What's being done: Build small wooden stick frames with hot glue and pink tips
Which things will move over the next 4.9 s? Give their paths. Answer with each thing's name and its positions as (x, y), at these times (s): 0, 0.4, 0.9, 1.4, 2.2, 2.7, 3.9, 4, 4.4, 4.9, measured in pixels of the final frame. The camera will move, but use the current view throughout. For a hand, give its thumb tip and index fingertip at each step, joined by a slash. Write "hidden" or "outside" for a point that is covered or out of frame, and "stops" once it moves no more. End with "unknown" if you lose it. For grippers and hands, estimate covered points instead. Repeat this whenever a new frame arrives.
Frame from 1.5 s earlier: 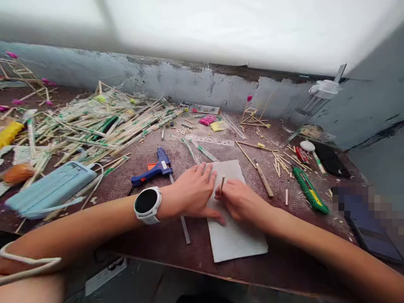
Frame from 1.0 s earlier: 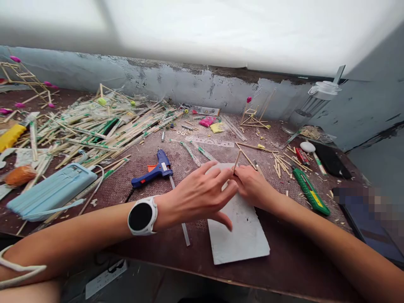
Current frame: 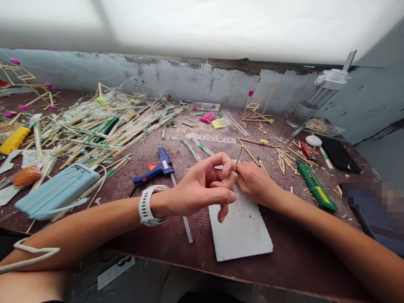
left hand: (245, 200)/(224, 177) (243, 208)/(232, 178) (250, 191)/(229, 176) (243, 193)/(235, 185) (226, 195)/(224, 200) (225, 194)/(222, 191) (229, 192)/(222, 188) stops

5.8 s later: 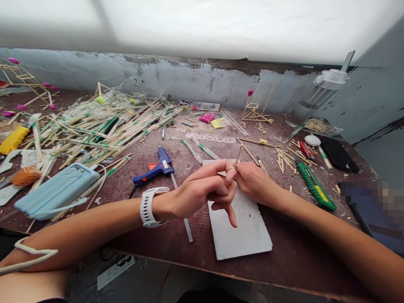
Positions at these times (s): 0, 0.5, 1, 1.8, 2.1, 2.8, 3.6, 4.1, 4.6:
single wooden stick: (238, 157) (238, 156) (244, 159) (231, 181) (232, 181) (226, 183) (227, 185) (239, 164) (225, 190)
left hand: (232, 193)/(225, 183) (254, 204)/(245, 199) (230, 212)/(219, 172) (231, 209)/(220, 172) (229, 208)/(219, 173) (230, 209)/(219, 172) (227, 208)/(220, 173) (229, 212)/(219, 172) (227, 208)/(219, 174)
right hand: (232, 172)/(234, 180) (232, 175)/(235, 182) (234, 171)/(233, 174) (228, 185)/(229, 189) (231, 182)/(230, 186) (229, 181)/(228, 185) (228, 189)/(224, 192) (233, 175)/(231, 180) (226, 189)/(223, 193)

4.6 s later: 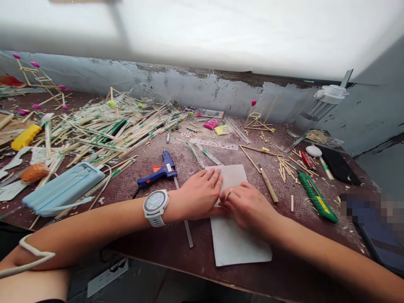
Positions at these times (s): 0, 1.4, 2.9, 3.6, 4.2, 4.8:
single wooden stick: (227, 195) (242, 167) (242, 168) (241, 169) (233, 183) (239, 177)
right hand: (227, 195)/(225, 199) (235, 182)/(232, 186) (233, 181)/(232, 181) (233, 178)/(237, 181) (228, 188)/(230, 190) (232, 183)/(235, 186)

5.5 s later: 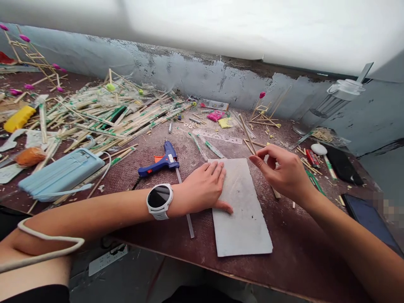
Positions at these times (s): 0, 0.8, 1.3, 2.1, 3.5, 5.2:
gray sandpaper sheet: (239, 206) (239, 206) (239, 206) (239, 206) (224, 110) (180, 121)
single wooden stick: (248, 137) (256, 160) (248, 166) (243, 160) (255, 141) (256, 157)
V-shaped glued stick frame: (254, 144) (254, 144) (254, 144) (254, 144) (254, 144) (237, 155)
left hand: (232, 214)/(224, 170) (232, 214)/(224, 170) (231, 214)/(224, 170) (230, 212)/(224, 170) (200, 97)/(204, 99) (218, 152)/(225, 153)
right hand: (251, 158)/(255, 162) (258, 155)/(261, 151) (240, 174)/(241, 174) (241, 173)/(239, 175) (264, 149)/(258, 144) (252, 158)/(249, 148)

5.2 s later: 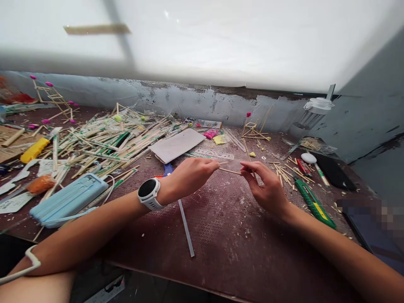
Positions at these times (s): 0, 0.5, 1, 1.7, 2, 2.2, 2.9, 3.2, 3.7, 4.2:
single wooden stick: (247, 171) (274, 149) (274, 145) (275, 143) (270, 153) (268, 170) (254, 172) (250, 165) (243, 178) (229, 171)
V-shaped glued stick frame: (230, 171) (238, 158) (219, 168) (226, 169) (229, 172) (229, 172) (233, 189) (232, 190) (231, 192) (230, 194)
left hand: (213, 168)/(220, 169) (222, 163)/(223, 158) (228, 167)/(229, 161) (230, 174)/(234, 173) (231, 178)/(234, 179) (233, 186)/(237, 188) (221, 180)/(225, 182) (218, 182)/(221, 185) (227, 196)/(230, 192) (224, 189)/(226, 193)
right hand: (244, 172)/(240, 163) (263, 160)/(268, 141) (255, 163)/(258, 154) (249, 173)/(255, 159) (254, 172)/(256, 158) (262, 172)/(258, 163) (252, 165)/(251, 169) (247, 167)/(250, 174) (239, 178)/(241, 189) (233, 185)/(232, 182)

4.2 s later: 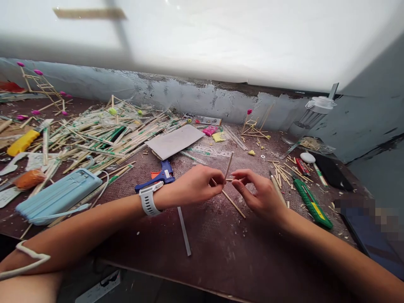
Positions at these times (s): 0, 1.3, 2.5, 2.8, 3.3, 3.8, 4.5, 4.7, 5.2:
single wooden stick: (228, 169) (217, 162) (217, 160) (224, 158) (240, 180) (237, 171) stops
V-shaped glued stick frame: (230, 194) (221, 185) (220, 185) (222, 186) (230, 194) stops
blue hot glue gun: (162, 176) (162, 176) (162, 176) (162, 176) (162, 176) (166, 171) (171, 175) (175, 176) (189, 180)
left hand: (223, 187)/(224, 191) (214, 176)/(212, 179) (214, 176)/(213, 177) (215, 174)/(219, 174) (226, 193)/(226, 193) (160, 184)/(167, 170) (153, 180)/(160, 177) (161, 181)/(165, 176) (180, 182)/(180, 180)
right hand: (232, 184)/(230, 180) (224, 198)/(220, 186) (224, 196)/(222, 185) (227, 189)/(227, 177) (231, 188)/(229, 187) (235, 180)/(235, 165) (236, 179)/(238, 158) (235, 179)/(238, 156) (235, 179)/(248, 147)

